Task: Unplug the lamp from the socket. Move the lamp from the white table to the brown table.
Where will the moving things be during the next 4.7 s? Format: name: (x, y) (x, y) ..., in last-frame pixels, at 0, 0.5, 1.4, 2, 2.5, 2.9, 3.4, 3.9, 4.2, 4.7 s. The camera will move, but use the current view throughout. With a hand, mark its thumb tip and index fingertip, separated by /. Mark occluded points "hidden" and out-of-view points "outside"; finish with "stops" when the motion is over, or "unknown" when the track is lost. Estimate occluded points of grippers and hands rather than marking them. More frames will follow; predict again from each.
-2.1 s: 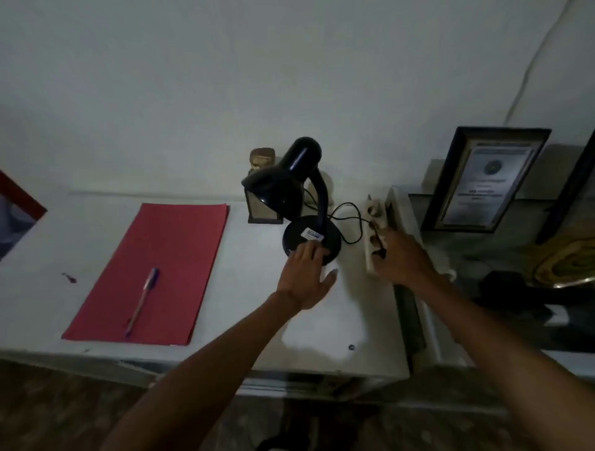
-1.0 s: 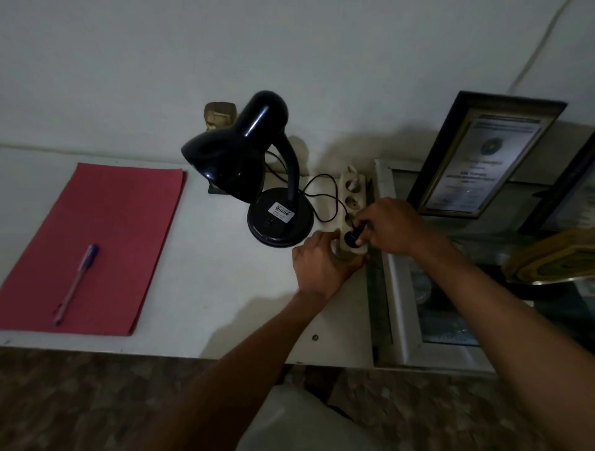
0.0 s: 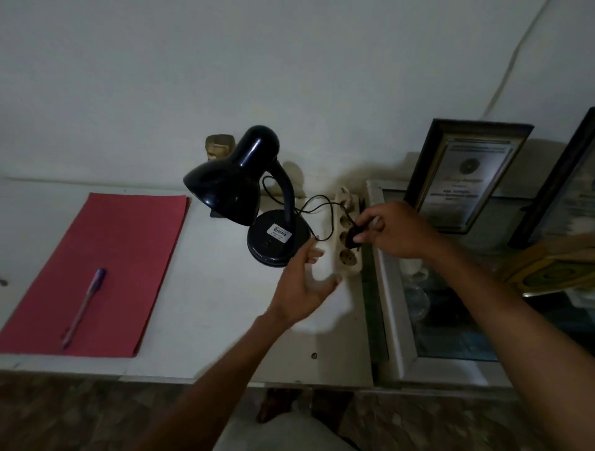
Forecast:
black desk lamp: (246, 191) (249, 191) (252, 188) (241, 180) (179, 208) (94, 256) outside hidden hidden hidden
black lamp plug with cord: (354, 237) (321, 219) (301, 233) (307, 243) (291, 272) (235, 335) outside outside outside outside
left hand: (340, 278)/(317, 240) (299, 261)/(262, 219) (297, 267)/(265, 221) (305, 280)/(268, 218) (282, 319)/(251, 238) (224, 382)/(216, 271) outside/(281, 388) outside outside unknown
right hand: (356, 240)/(353, 227) (319, 217)/(321, 219) (296, 229)/(289, 221) (308, 229)/(295, 218) (291, 253)/(276, 237) (239, 311)/(229, 291) outside outside outside outside

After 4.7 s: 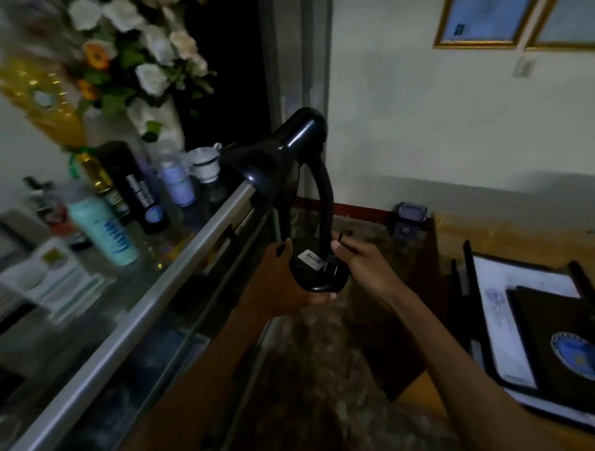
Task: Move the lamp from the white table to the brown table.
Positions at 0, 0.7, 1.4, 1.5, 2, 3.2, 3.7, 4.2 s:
black desk lamp: (290, 184) (377, 110) (466, 91) (487, 91) outside outside outside outside
black lamp plug with cord: (332, 263) (398, 149) (463, 112) (481, 112) hidden hidden hidden hidden
left hand: (338, 289)/(325, 236) (399, 156)/(386, 136) (448, 122)/(452, 107) (464, 123)/(471, 109) (570, 120)/(591, 104) outside outside outside
right hand: (333, 241)/(325, 233) (401, 136)/(395, 134) (465, 107)/(463, 102) (484, 106)/(483, 101) outside outside outside outside

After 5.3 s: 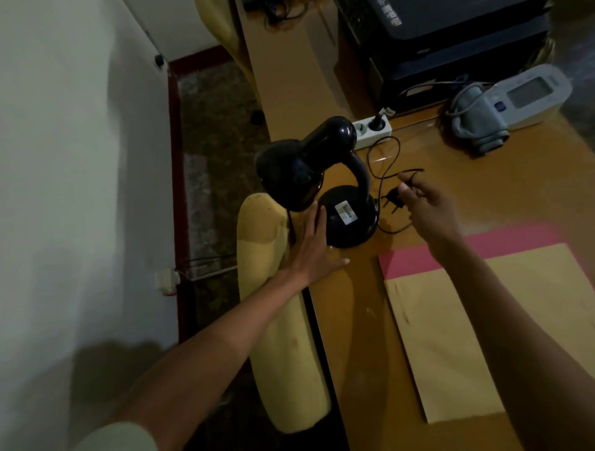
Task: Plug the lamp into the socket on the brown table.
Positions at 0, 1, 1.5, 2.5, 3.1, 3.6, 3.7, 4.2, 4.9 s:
black lamp plug with cord: (395, 197) (366, 27) (320, 78) (362, 114) (357, 121) (357, 122) (357, 124) stops
left hand: (350, 259)/(321, 205) outside (317, 84)/(327, 77) (359, 117)/(366, 90) (353, 124)/(362, 90) (354, 125)/(364, 89) (354, 127)/(366, 93) (351, 137)/(359, 91) (357, 246)/(330, 184)
right hand: (401, 186)/(397, 174) (364, 15)/outside (374, 118)/(385, 101) (380, 104)/(374, 109) (372, 115)/(365, 119) (372, 113)/(365, 118) (376, 113)/(370, 120) (383, 129)/(382, 121) (368, 238)/(376, 200)

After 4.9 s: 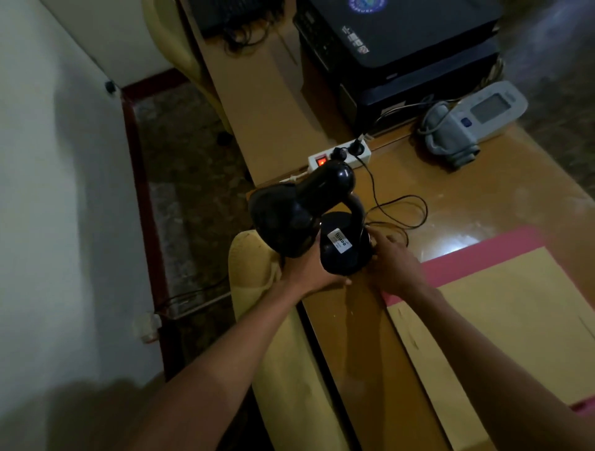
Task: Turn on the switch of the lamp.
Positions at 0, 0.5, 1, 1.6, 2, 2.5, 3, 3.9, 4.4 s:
black desk lamp: (310, 216) (403, 174) (439, 174) (490, 175) (499, 173) (506, 171) stops
left hand: (356, 278)/(319, 217) (423, 247)/(390, 197) (418, 236)/(407, 210) (405, 231)/(417, 202) (398, 243)/(396, 218) (371, 265)/(364, 239) stops
right hand: (365, 267)/(367, 227) (435, 184)/(438, 186) (411, 230)/(456, 183) (438, 234)/(482, 182) (443, 235)/(494, 185) (461, 241)/(461, 218) (461, 231)/(466, 212) stops

